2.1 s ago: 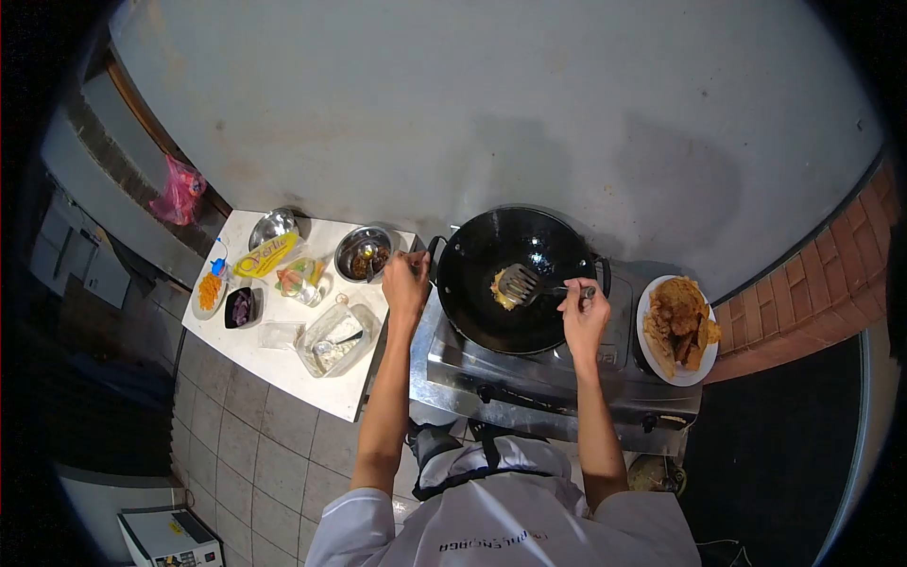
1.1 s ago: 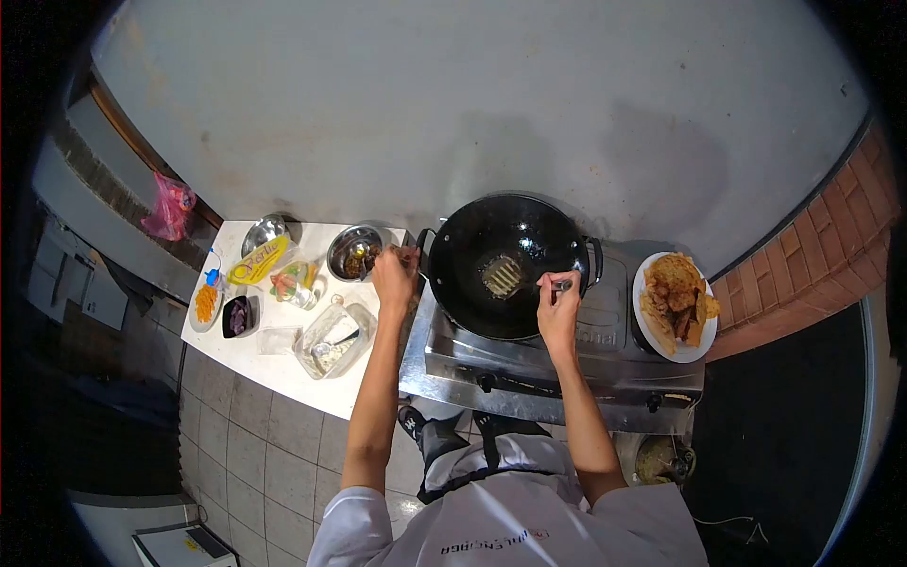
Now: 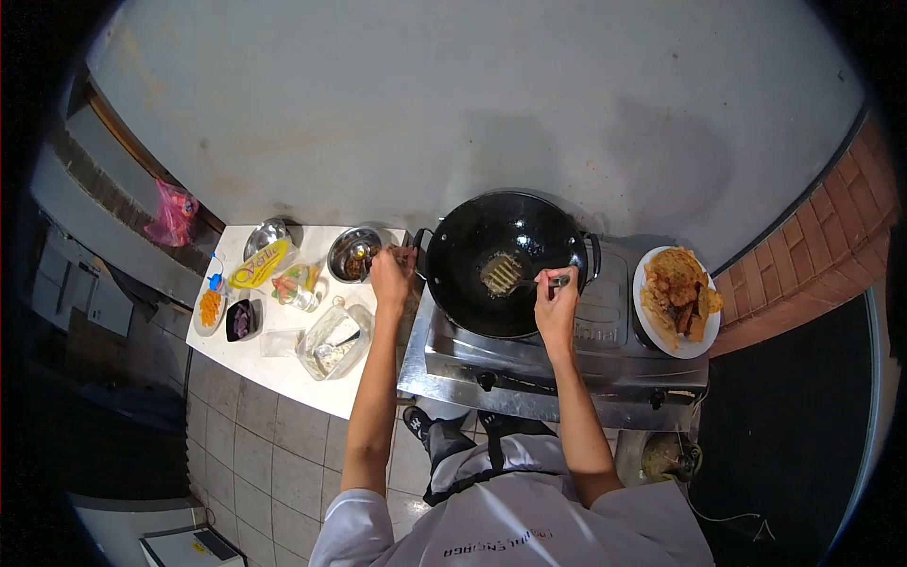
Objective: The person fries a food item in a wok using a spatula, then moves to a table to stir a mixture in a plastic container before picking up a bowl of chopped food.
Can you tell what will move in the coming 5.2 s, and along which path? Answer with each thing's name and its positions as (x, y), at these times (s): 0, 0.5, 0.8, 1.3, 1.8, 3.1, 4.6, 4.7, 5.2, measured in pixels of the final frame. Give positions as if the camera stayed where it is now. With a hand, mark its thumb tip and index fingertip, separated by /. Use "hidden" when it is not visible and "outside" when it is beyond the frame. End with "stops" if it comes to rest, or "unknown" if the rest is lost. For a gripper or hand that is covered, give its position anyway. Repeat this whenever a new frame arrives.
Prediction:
slotted metal spatula: (526, 279) (526, 279) (526, 278) (527, 278) (527, 280) (526, 278) (519, 271) (520, 269) (557, 264)
right hand: (542, 276)/(550, 276) (542, 273)/(551, 274) (541, 272)/(550, 273) (542, 272)/(551, 272) (543, 271)/(551, 272) (542, 270)/(551, 271) (548, 260)/(548, 263) (553, 256)/(550, 259) (578, 263)/(576, 256)

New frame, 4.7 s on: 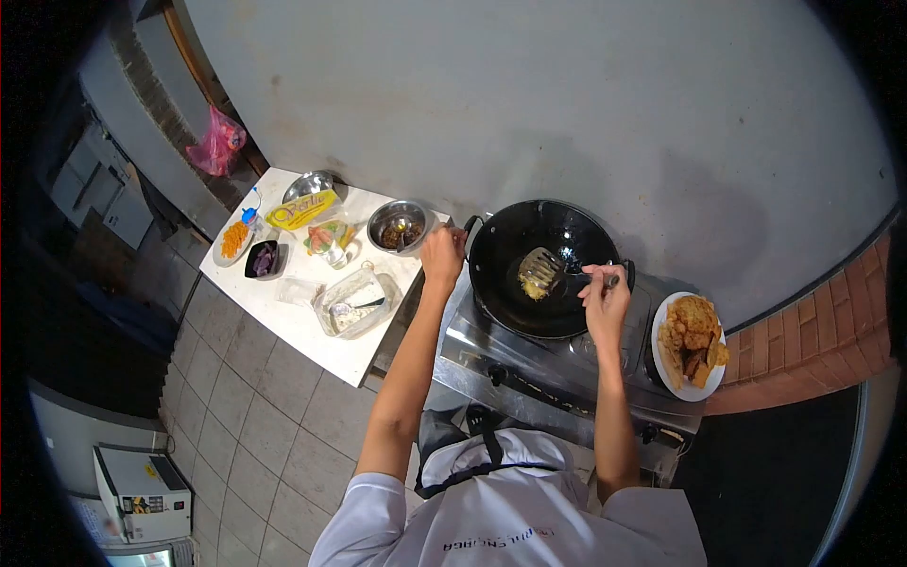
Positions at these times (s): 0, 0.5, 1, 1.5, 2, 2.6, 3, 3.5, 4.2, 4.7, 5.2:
slotted metal spatula: (563, 274) (598, 278) (591, 286) (580, 287) (570, 285) (562, 279) (553, 278) (552, 281) (522, 267) (577, 300) (557, 296)
golden fritter: (536, 283) (536, 283) (536, 283) (529, 275) (524, 270) (515, 261) (511, 257) (510, 254) (502, 259) (524, 276) (524, 276)
left hand: (463, 234)/(460, 234) (464, 233)/(461, 233) (464, 233)/(461, 234) (464, 233)/(460, 234) (463, 234)/(459, 234) (463, 236)/(458, 235) (463, 233)/(459, 234) (465, 234)/(459, 232) (456, 235)/(454, 232) (431, 247)/(433, 242) (413, 260)/(420, 256)
right hand: (596, 270)/(592, 272) (617, 282)/(616, 275) (604, 273)/(608, 273) (596, 265)/(599, 270) (589, 264)/(591, 270) (587, 264)/(585, 267) (578, 266)/(576, 270) (582, 279)/(577, 281) (532, 275)/(537, 270) (581, 323)/(582, 310) (565, 316)/(568, 306)

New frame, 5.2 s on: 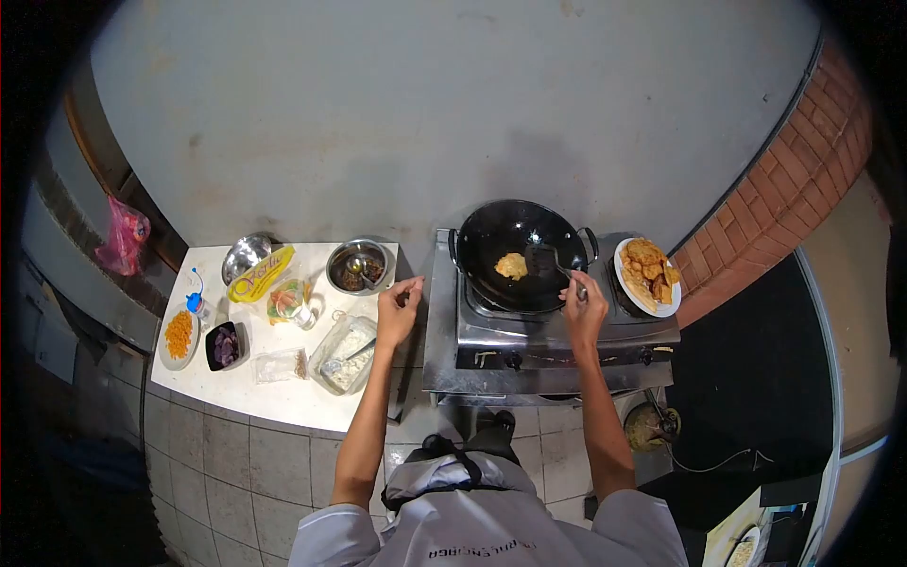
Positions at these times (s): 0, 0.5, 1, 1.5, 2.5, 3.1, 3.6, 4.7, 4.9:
slotted metal spatula: (558, 269) (559, 262) (557, 270) (544, 275) (543, 272) (546, 267) (568, 263) (542, 229) (554, 233)
golden fritter: (512, 265) (512, 265) (512, 265) (504, 260) (501, 251) (502, 248) (519, 261) (520, 247) (533, 254)
left hand: (421, 284)/(423, 279) (450, 272)/(440, 255) (459, 258)/(443, 245) (457, 257)/(443, 244) (465, 256)/(450, 249) (455, 248)/(441, 237) (454, 250)/(442, 240) (445, 245)/(434, 237) (444, 245)/(433, 237)
right hand: (570, 282)/(570, 274) (567, 249)/(570, 249) (569, 238)/(574, 242) (569, 246)/(571, 254) (574, 252)/(571, 261) (578, 247)/(574, 257) (584, 239)/(587, 247) (549, 199)/(555, 207) (566, 205)/(569, 215)

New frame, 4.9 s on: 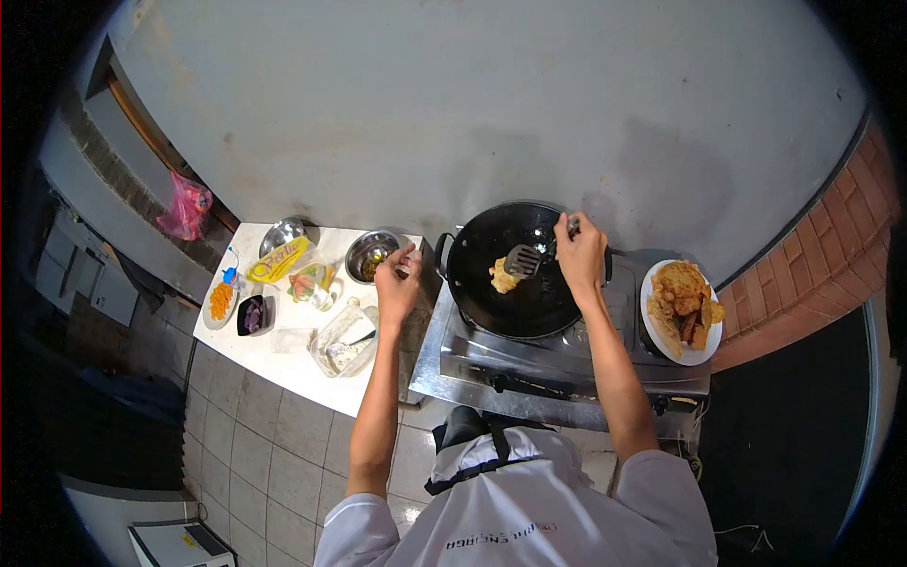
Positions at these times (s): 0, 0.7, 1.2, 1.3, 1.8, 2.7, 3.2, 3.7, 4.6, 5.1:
slotted metal spatula: (543, 251) (553, 285) (561, 289) (550, 297) (544, 305) (555, 313) (558, 310) (589, 324) (595, 322) (578, 317)
left hand: (419, 254)/(412, 243) (435, 265)/(424, 254) (428, 269)/(419, 258) (429, 270)/(419, 258) (433, 271)/(427, 260) (432, 282)/(425, 271) (441, 278)/(435, 268) (439, 261)/(431, 253) (417, 274)/(419, 276) (330, 384)/(339, 391)
right hand: (561, 218)/(566, 230) (582, 268)/(582, 274) (573, 324)/(568, 312) (570, 337)/(564, 326) (564, 347)/(559, 335) (588, 348)/(593, 329) (586, 340)/(595, 342) (621, 358)/(628, 352) (608, 341)/(619, 325) (399, 368)/(397, 354)

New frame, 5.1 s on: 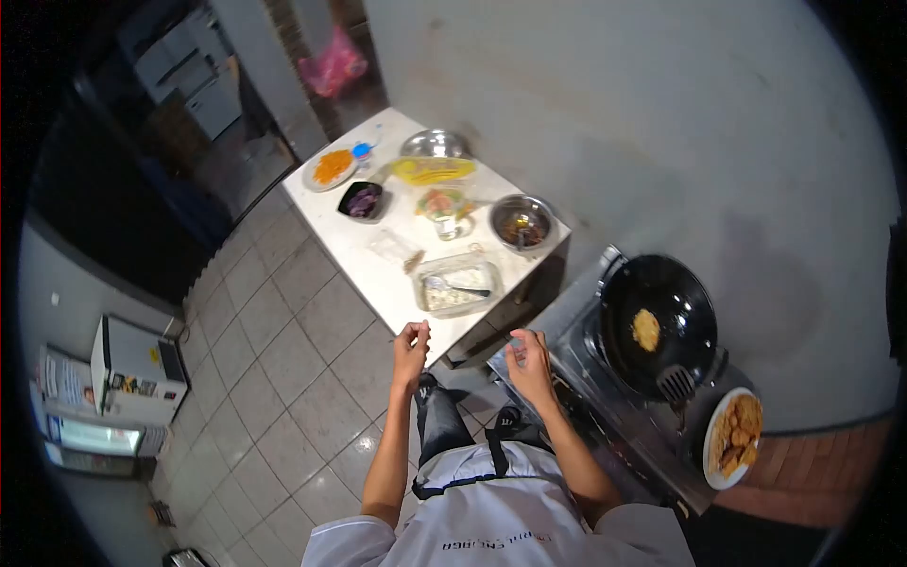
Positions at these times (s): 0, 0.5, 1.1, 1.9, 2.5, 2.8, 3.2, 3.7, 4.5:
clear plastic batter container: (458, 283) (453, 285) (452, 294) (426, 302) (343, 363) (294, 401) (214, 474) (190, 513) (150, 510)
metal spoon: (462, 289) (462, 289) (462, 303) (440, 305) (340, 356) (284, 396) (218, 470) (172, 519) (137, 507)
left hand: (428, 322)/(431, 333) (409, 319)/(405, 313) (421, 300)/(422, 295) (387, 319)/(402, 304) (320, 410)/(318, 377) (289, 447)/(285, 416) (228, 508)/(223, 479) (211, 542)/(206, 523) (177, 538)/(176, 529)
right hand: (509, 348)/(515, 334) (488, 290)/(499, 299) (491, 320)/(497, 317) (477, 330)/(490, 320) (383, 364)/(381, 348) (321, 396)/(317, 381) (235, 465)/(235, 456) (173, 508)/(170, 508) (134, 487)/(128, 499)

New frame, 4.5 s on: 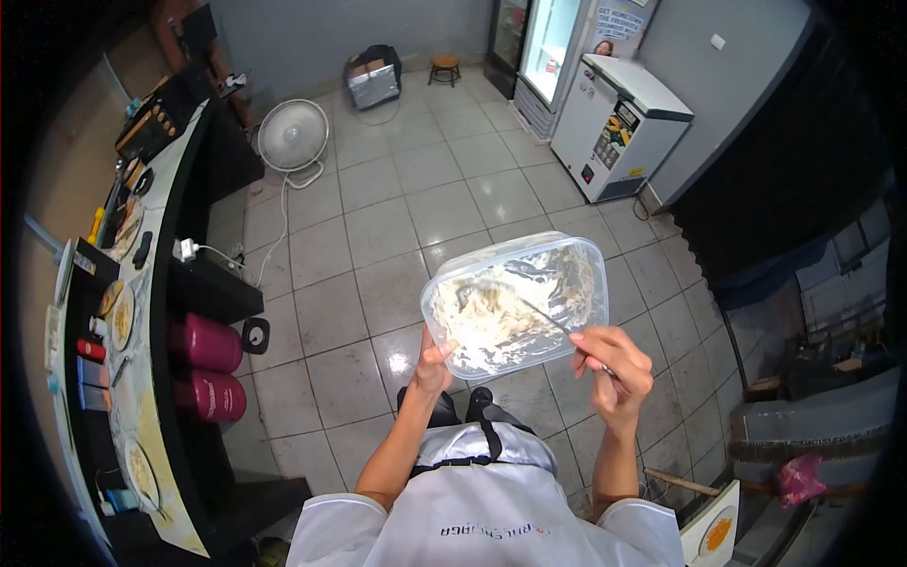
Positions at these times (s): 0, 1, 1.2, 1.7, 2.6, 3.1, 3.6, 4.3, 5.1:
clear plastic batter container: (514, 305) (516, 308) (525, 311) (536, 307) (540, 299) (550, 303) (563, 308) (577, 303) (568, 303)
metal spoon: (539, 313) (556, 328) (560, 336) (572, 350) (611, 332) (637, 341) (586, 353) (591, 353) (604, 340)
left hand: (444, 347)/(455, 302) (442, 351)/(454, 300) (452, 354)/(464, 301) (467, 355)/(471, 300) (473, 348)/(480, 299) (482, 355)/(486, 298) (509, 362)/(498, 299) (526, 359)/(509, 293) (518, 345)/(508, 294)
right hand: (588, 359)/(574, 336) (603, 370)/(597, 357) (604, 379)/(602, 362) (617, 385)/(611, 373) (658, 375)/(647, 360) (672, 383)/(667, 372) (643, 386)/(626, 374) (648, 382)/(626, 371) (669, 352)/(645, 352)

